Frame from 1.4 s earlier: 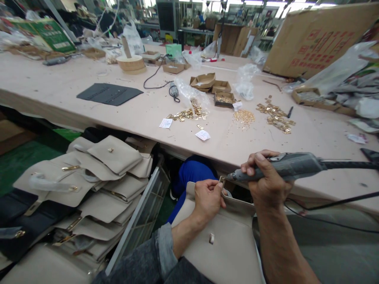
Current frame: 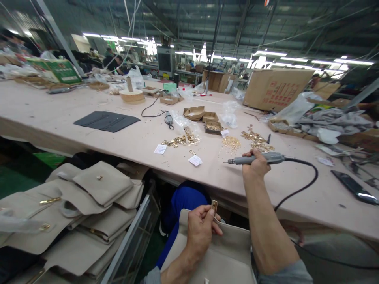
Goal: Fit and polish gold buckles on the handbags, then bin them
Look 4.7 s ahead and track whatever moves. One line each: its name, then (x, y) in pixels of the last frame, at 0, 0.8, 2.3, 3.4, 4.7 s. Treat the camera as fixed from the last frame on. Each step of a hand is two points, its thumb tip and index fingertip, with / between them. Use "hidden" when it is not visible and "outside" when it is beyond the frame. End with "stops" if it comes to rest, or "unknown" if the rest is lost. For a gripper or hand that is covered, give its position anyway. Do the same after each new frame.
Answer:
grey electric screwdriver: (258, 159) (249, 166) (248, 164) (266, 168) (244, 191)
beige handbag: (216, 256) (213, 252) (214, 250) (213, 266) (212, 283)
right hand: (253, 149)/(259, 152) (248, 157)/(253, 161) (247, 155)/(251, 160) (263, 157)/(267, 160) (226, 179)/(232, 180)

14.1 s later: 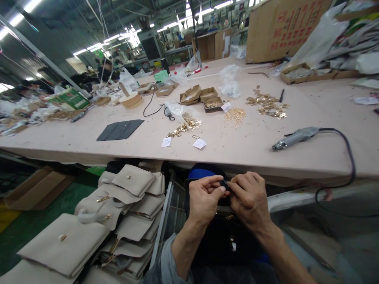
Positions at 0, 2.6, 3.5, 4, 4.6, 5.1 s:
black handbag: (225, 233) (216, 175) (222, 201) (223, 204) (224, 202) (223, 200)
gold buckle plate: hidden (266, 108) (225, 183) (225, 189) (224, 184) (223, 182)
left hand: (230, 187)/(224, 179) (222, 173)/(223, 178) (225, 184)/(229, 182) (226, 183)/(229, 182) (227, 184)/(224, 174) (224, 178)/(224, 173)
right hand: (231, 186)/(227, 187) (271, 108)/(270, 108) (224, 180)/(224, 177) (223, 181)/(224, 182) (228, 182)/(220, 178) (226, 188)/(218, 175)

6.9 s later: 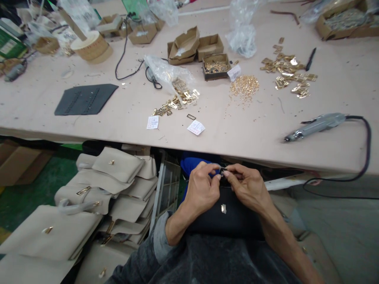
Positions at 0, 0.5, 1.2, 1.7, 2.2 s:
left hand: (220, 176)/(224, 171) (221, 176)/(221, 173) (221, 175)/(220, 172) (226, 175)/(226, 173) (224, 173)/(225, 184)
right hand: (224, 173)/(223, 173) (225, 171)/(225, 172) (222, 176)/(225, 171) (226, 167)/(225, 171) (219, 164)/(221, 171)

